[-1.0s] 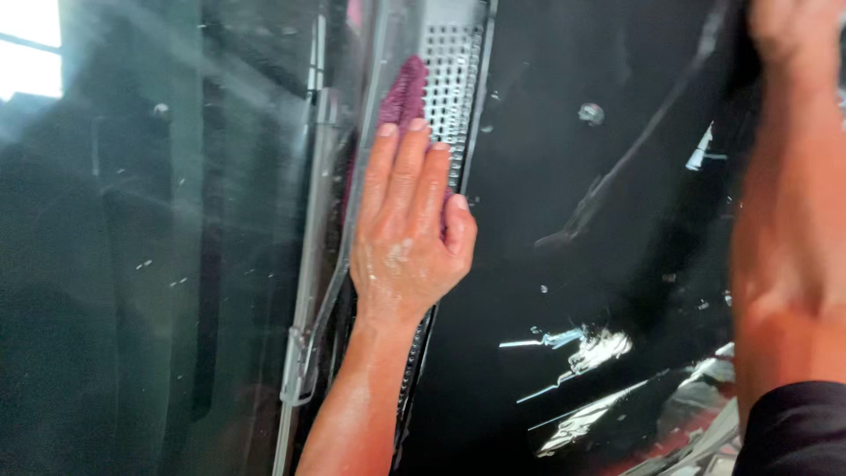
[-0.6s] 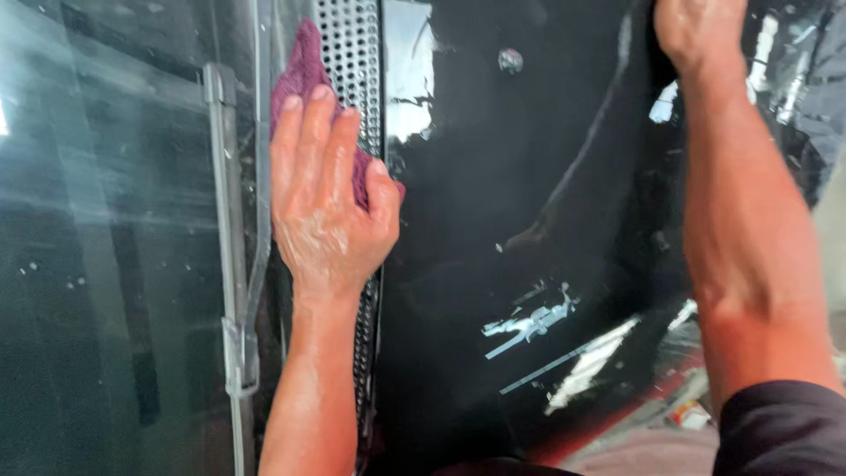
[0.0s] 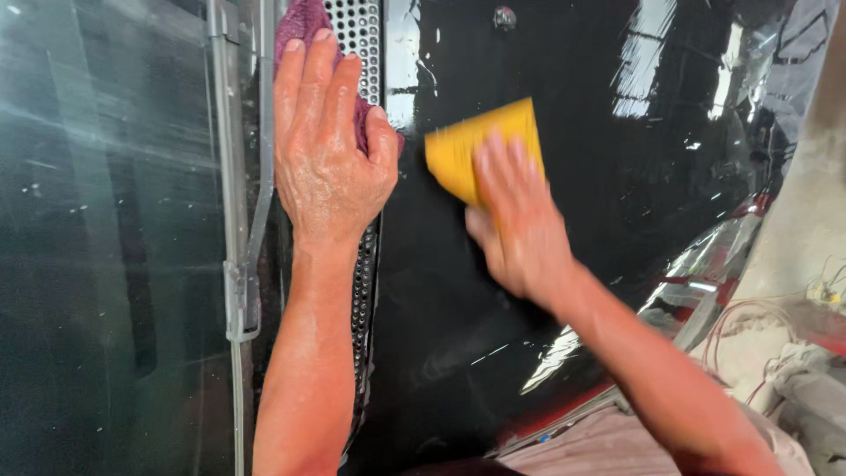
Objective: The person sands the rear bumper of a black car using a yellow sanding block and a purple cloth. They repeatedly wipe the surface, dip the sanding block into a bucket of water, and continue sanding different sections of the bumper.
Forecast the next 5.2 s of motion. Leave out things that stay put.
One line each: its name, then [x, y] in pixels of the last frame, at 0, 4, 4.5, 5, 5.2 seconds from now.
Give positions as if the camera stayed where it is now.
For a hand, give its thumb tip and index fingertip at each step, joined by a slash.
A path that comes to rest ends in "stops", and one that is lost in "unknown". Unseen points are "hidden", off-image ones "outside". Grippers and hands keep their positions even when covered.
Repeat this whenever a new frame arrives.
yellow sanding block: [484, 151] [364, 391] [369, 362] [446, 304] [520, 273]
purple cloth: [321, 66] hidden hidden hidden [300, 199]
right hand: [476, 215]/[486, 149] [372, 424]/[360, 378] [398, 377]/[397, 345] [456, 322]/[494, 278] [500, 313]/[518, 280]

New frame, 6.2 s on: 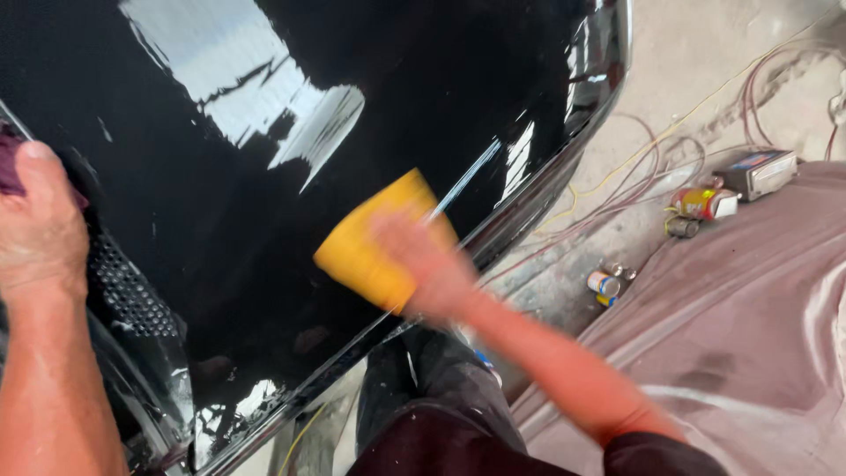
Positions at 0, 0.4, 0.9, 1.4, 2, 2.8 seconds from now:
yellow sanding block: [383, 242] [423, 121] outside outside [156, 23] outside
purple cloth: [16, 165] outside outside outside outside outside
left hand: [41, 158]/[34, 156] [42, 144]/outside [45, 152]/[6, 122] outside outside [6, 70]/outside
right hand: [394, 274]/[390, 224] [398, 162]/[408, 104] outside outside [195, 96]/[129, 14] outside

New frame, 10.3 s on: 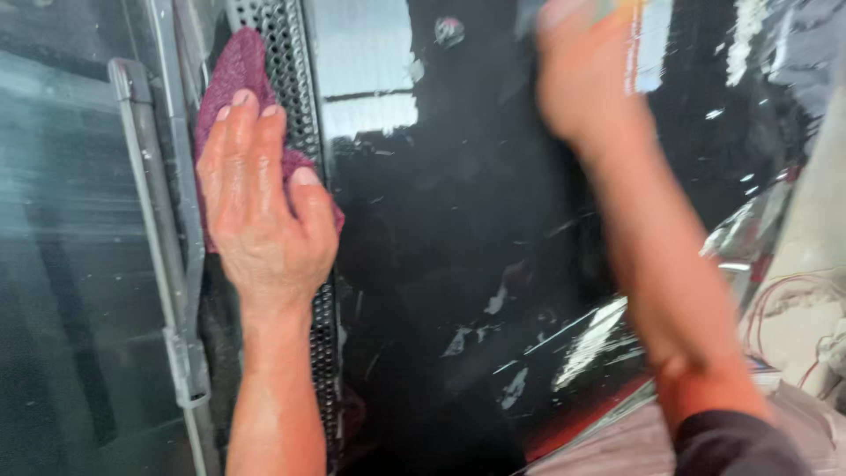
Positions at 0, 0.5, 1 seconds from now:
yellow sanding block: hidden [578, 76] [512, 187]
left hand: [299, 172]/[274, 121] [294, 172]/[272, 120] [281, 178]/[269, 121]

